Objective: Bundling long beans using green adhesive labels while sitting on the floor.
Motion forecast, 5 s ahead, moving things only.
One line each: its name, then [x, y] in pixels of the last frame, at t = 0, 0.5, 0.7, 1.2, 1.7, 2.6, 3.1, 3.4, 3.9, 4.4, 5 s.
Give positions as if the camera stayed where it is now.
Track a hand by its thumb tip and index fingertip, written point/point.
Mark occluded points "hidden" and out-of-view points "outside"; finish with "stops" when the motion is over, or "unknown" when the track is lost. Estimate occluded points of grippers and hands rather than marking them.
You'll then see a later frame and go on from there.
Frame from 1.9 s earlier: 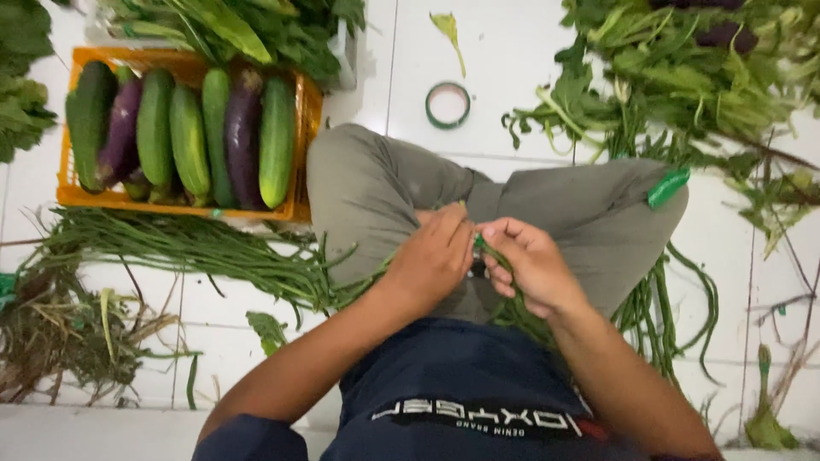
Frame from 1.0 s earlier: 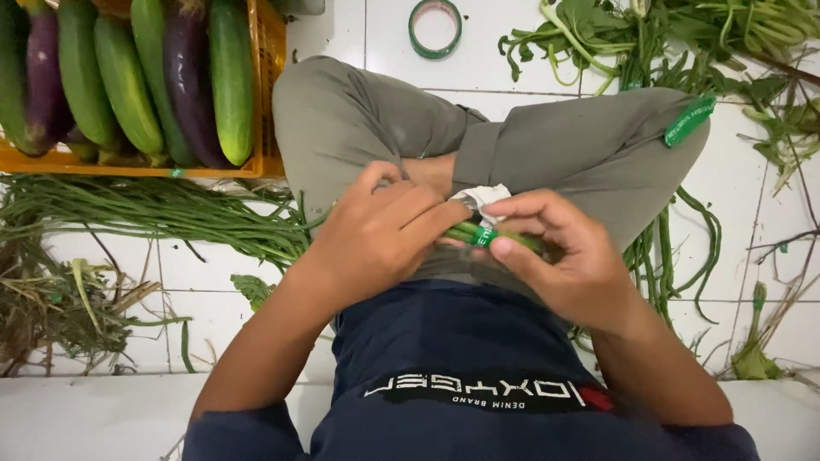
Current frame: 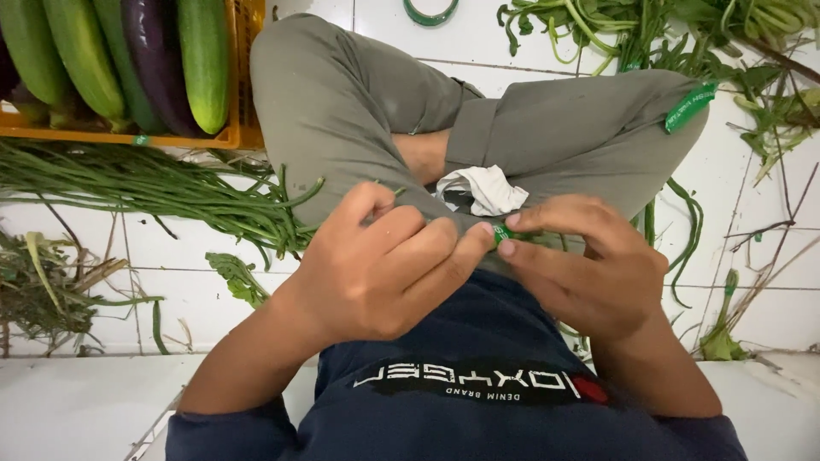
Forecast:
bundle of long beans: [520, 237] [548, 240] [546, 240] [505, 235] [487, 227] [466, 208] [479, 161] [474, 170] [476, 200] [473, 206] [445, 204]
green adhesive label strip: [501, 234] [529, 234] [528, 234] [515, 230] [504, 229] [489, 227] [444, 251] [514, 233] [672, 124] [667, 113] [667, 113]
left hand: [462, 230]/[489, 220] [492, 220]/[514, 217] [492, 219]/[513, 220] [482, 223]/[501, 213] [469, 233]/[472, 219] [477, 219]/[455, 227] [440, 149]/[441, 182] [428, 151]/[433, 173] [400, 167]/[392, 194] [395, 178]/[386, 206] [408, 198]/[381, 237]
right hand: [505, 244]/[507, 245] [528, 247]/[537, 256] [526, 245]/[535, 253] [534, 244]/[532, 233] [520, 223]/[512, 211] [504, 236]/[506, 222] [471, 249]/[480, 251] [529, 240]/[542, 229] [673, 138]/[692, 149] [697, 117]/[728, 102] [482, 243]/[476, 228]

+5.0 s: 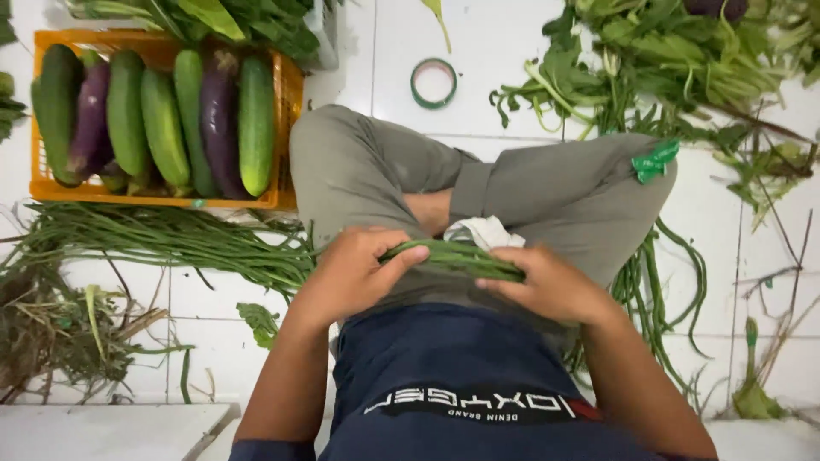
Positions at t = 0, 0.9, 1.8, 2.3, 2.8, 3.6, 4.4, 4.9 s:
bundle of long beans: [459, 257] [481, 279] [219, 261] [225, 249] hidden hidden hidden hidden
left hand: [421, 243]/[400, 276] [453, 281]/[431, 270] [30, 227]/[27, 245] [167, 226]/[140, 248] [184, 222]/[137, 232] [371, 288]/[358, 257] [313, 307]/[316, 269] [327, 283]/[323, 248]
right hand: [489, 286]/[484, 275] [501, 313]/[501, 298] [285, 302]/[302, 301] [311, 265]/[298, 245] [441, 313]/[431, 300] [688, 261]/[707, 249] [658, 203]/[679, 197] [746, 208]/[742, 207]

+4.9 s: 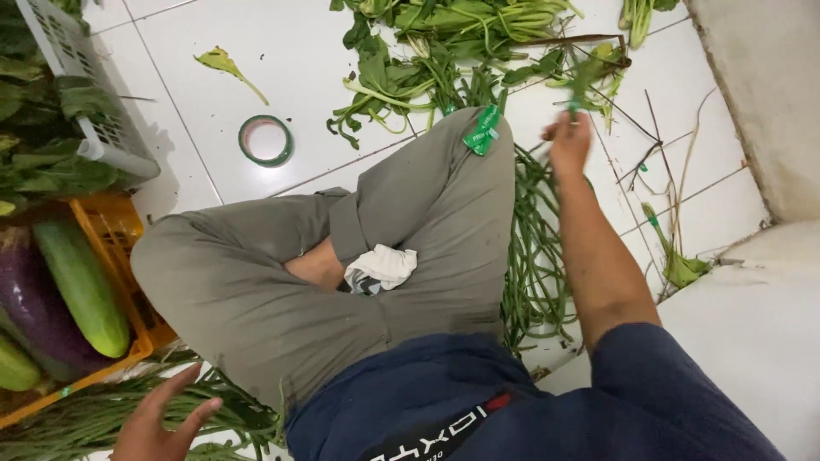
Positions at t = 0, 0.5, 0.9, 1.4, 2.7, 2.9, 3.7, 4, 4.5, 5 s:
bundle of long beans: [553, 179] [488, 235] [346, 317] [369, 328] [343, 346] [336, 352] [330, 341] [312, 357] [305, 356] [306, 349]
green adhesive label strip: [574, 105] [461, 225] [315, 322] [332, 333] [311, 349] [308, 354] [306, 326] [290, 337] [288, 339] [285, 332]
left hand: [217, 409]/[201, 373] [276, 365]/[260, 332] [304, 325]/[307, 298] [302, 344]/[294, 305] [274, 348]/[270, 332] [273, 351]/[271, 334] [284, 365]/[236, 380] [294, 356]/[270, 344] [288, 360]/[271, 353] [284, 349]/[271, 352]
right hand: [564, 115]/[562, 114] [476, 205]/[461, 202] [363, 314]/[331, 295] [399, 362]/[387, 313] [357, 338]/[385, 334] [329, 347]/[332, 330] [327, 340]/[308, 328] [325, 351]/[287, 325] [324, 366]/[287, 329] [321, 358]/[289, 323]

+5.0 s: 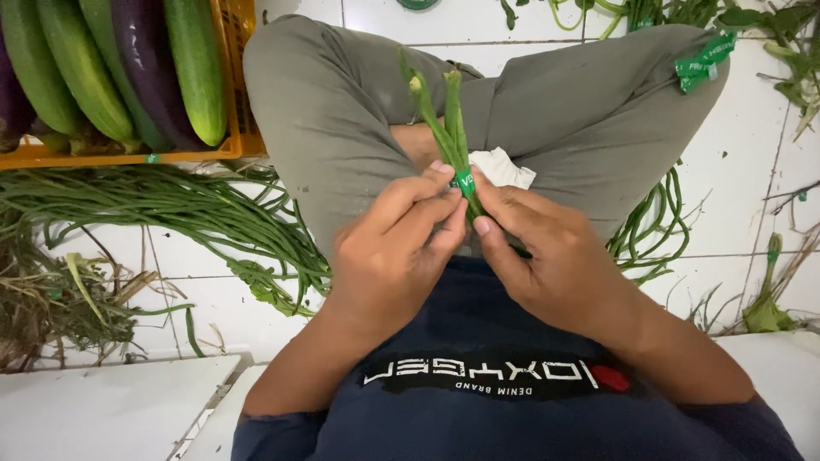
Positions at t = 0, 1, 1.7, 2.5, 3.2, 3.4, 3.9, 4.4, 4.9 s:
bundle of long beans: [477, 211] [483, 205] [492, 224] [500, 214] [530, 218] [531, 214] [557, 182] [584, 212] [698, 226]
green adhesive label strip: [463, 183] [470, 176] [487, 195] [484, 180] [492, 173] [502, 171] [483, 167] [493, 167] [375, 101]
left hand: [451, 201]/[448, 195] [466, 193]/[458, 179] [476, 206]/[470, 199] [444, 178]/[461, 147] [461, 170]/[458, 172] [452, 170]/[444, 169] [460, 172]/[453, 169] [447, 173]/[444, 175] [338, 126]/[336, 123]
right hand: [482, 229]/[469, 175] [488, 226]/[478, 173] [502, 202]/[478, 177] [514, 189]/[486, 165] [533, 172]/[520, 166] [529, 161]/[503, 156] [514, 163]/[521, 143] [558, 165]/[553, 147] [767, 117]/[746, 90]

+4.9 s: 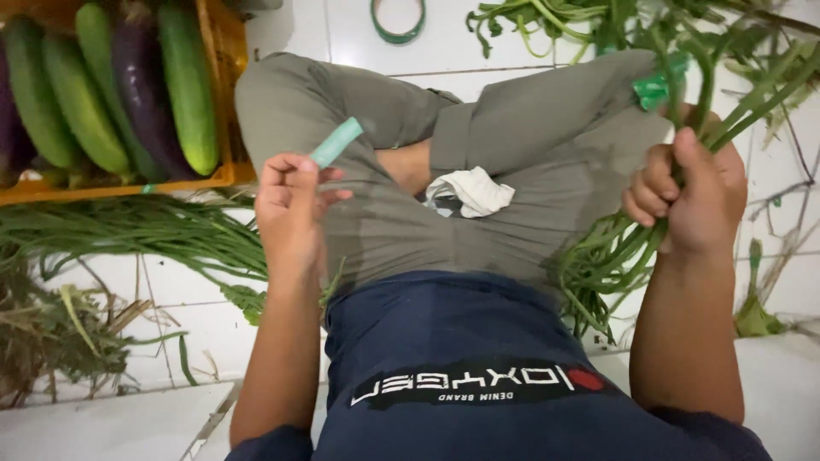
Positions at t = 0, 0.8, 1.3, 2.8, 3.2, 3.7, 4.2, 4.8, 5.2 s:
bundle of long beans: [647, 233] [722, 251] [720, 241] [315, 243] [288, 281] [469, 239] [592, 306] [374, 230] [222, 287]
green adhesive label strip: [336, 142] [664, 72] [661, 86] [649, 60] stops
left hand: [306, 165]/[304, 162] [650, 119]/[664, 107] [638, 131]/[677, 76] [237, 186]/[278, 189] [137, 244]/[171, 231] [340, 160]/[371, 202] [539, 195]/[531, 240] [120, 173]/[161, 192] [61, 286]/[99, 269]
right hand: [691, 131]/[671, 108] [793, 162]/[778, 143] [781, 158]/[771, 138] [368, 258]/[343, 196] [386, 282]/[400, 283] [582, 304]/[613, 317] [706, 382]/[754, 408] [679, 230]/[684, 240] [360, 271]/[386, 275]

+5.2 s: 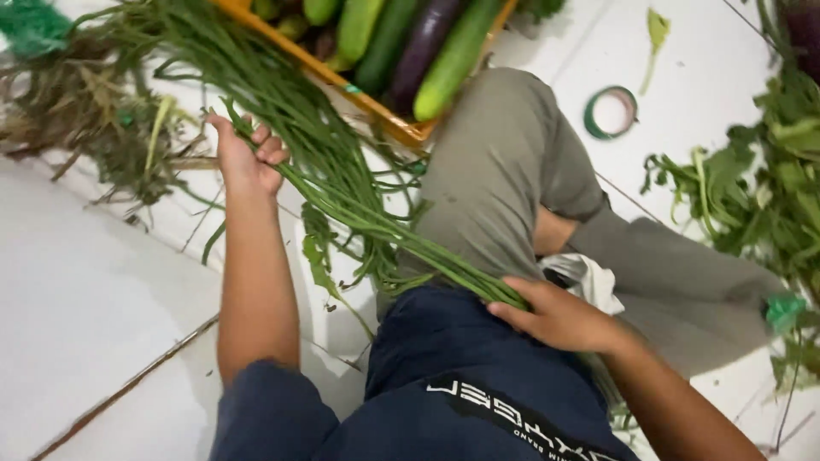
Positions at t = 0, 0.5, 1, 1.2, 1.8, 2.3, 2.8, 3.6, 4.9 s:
bundle of long beans: [378, 228] [294, 147] [316, 151] hidden hidden hidden hidden hidden hidden
left hand: [205, 111]/[242, 121] [190, 14]/[155, 20] [241, 30]/[193, 20] [209, 31]/[214, 31] [187, 25]/[206, 26] [235, 74]/[201, 83] [324, 128]/[277, 97] [389, 130]/[372, 109] [457, 162]/[454, 142]
right hand: [498, 300]/[512, 317] [350, 214]/[349, 157] [452, 252]/[440, 219] [503, 246]/[495, 221] [552, 259]/[546, 237] [571, 263]/[563, 235] [624, 285]/[622, 258] [648, 351]/[666, 352] [716, 297]/[704, 301]

